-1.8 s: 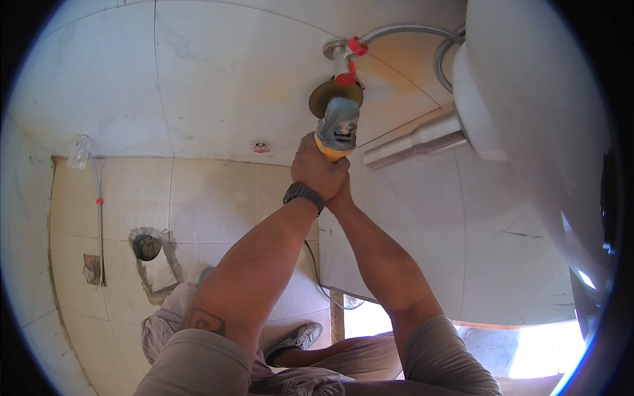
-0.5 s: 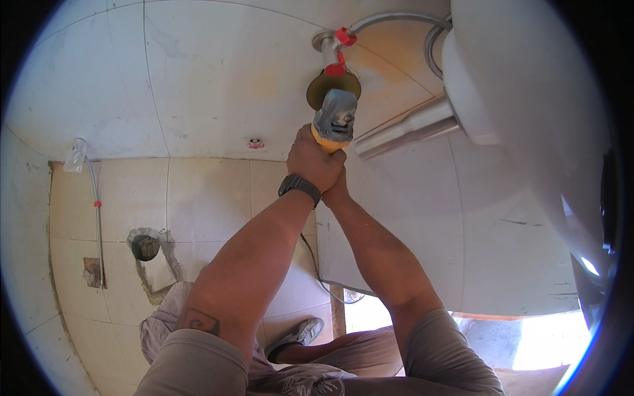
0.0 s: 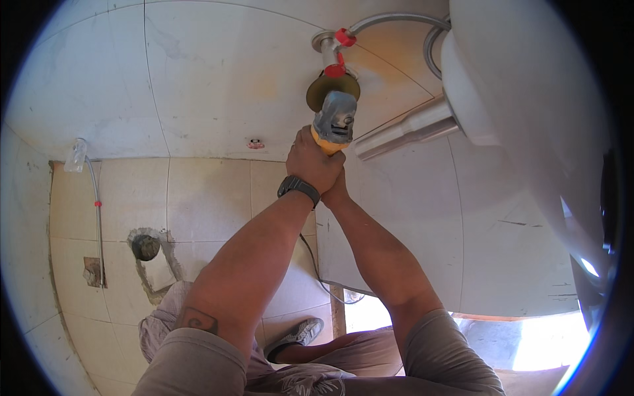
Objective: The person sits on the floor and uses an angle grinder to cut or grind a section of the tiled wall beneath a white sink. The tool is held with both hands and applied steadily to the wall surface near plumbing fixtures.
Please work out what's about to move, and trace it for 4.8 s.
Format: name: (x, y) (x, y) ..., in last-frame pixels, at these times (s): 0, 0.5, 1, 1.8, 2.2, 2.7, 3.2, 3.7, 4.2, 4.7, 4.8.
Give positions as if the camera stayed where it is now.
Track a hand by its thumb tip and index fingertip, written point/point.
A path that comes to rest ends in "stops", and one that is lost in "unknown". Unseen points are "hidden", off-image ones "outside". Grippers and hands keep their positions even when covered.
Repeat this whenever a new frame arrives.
left hand: (337, 154)/(315, 133) (344, 154)/(319, 132) (347, 152)/(321, 132) (342, 155)/(321, 134) (353, 152)/(321, 133) (344, 158)/(323, 135) (350, 158)/(323, 135) (343, 159)/(324, 139) stops

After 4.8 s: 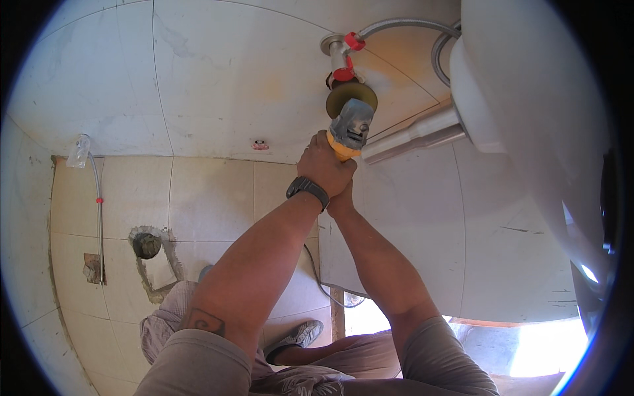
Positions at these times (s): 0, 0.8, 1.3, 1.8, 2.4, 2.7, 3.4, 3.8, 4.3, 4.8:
yellow and grey angle grinder: (351, 124) (337, 122) (339, 121) (340, 122) stops

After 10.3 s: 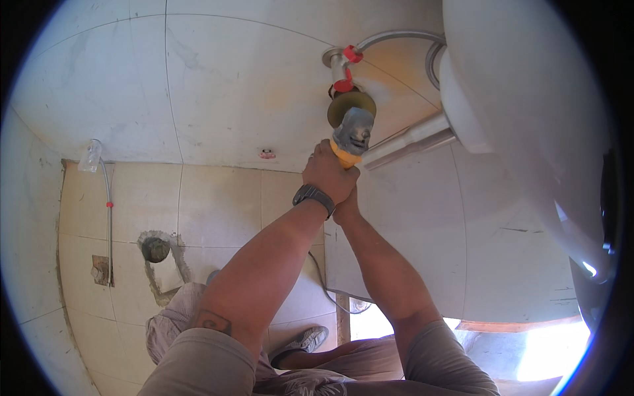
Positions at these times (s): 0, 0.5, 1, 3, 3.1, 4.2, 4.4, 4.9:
yellow and grey angle grinder: (352, 132) (350, 134) (347, 138) (367, 136) (367, 136) (362, 136) stops
left hand: (351, 170)/(331, 150) (351, 171)/(330, 151) (347, 174)/(329, 154) (361, 170)/(346, 149) (361, 171)/(346, 149) (359, 169)/(342, 147) stops
right hand: (319, 182)/(328, 167) (319, 185)/(327, 170) (317, 187)/(327, 172) (357, 166)/(344, 161) (358, 166)/(344, 162) (339, 172)/(342, 161) (339, 172)/(342, 162) (334, 177)/(337, 164)

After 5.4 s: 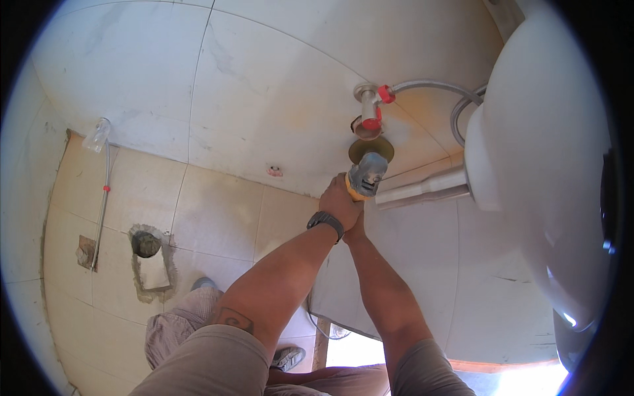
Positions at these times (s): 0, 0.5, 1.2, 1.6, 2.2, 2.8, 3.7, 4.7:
yellow and grey angle grinder: (367, 171) (365, 171) (363, 171) (361, 169) (360, 168) (358, 166) stops

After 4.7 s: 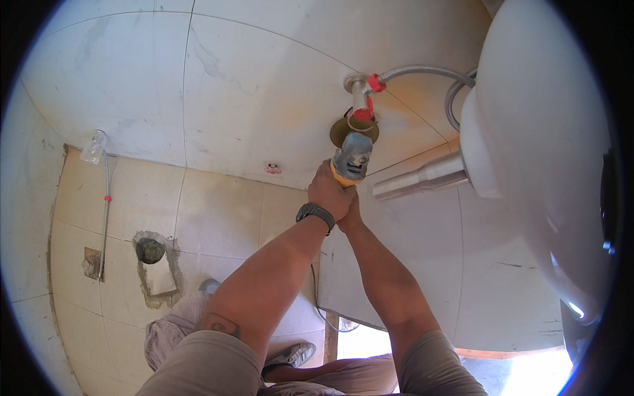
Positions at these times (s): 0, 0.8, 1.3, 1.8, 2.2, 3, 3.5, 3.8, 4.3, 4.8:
yellow and grey angle grinder: (352, 155) (347, 159) (374, 159) (368, 154) (367, 148) (362, 148) stops
left hand: (353, 185)/(334, 164) (347, 188)/(330, 169) (365, 196)/(351, 172) (365, 191)/(347, 172) (369, 185)/(346, 166) (369, 183)/(344, 163) (360, 186)/(343, 166) (366, 184)/(342, 163) stops
right hand: (331, 190)/(330, 178) (322, 193)/(327, 180) (332, 199)/(345, 184) (328, 202)/(342, 184) (325, 196)/(339, 179) stops

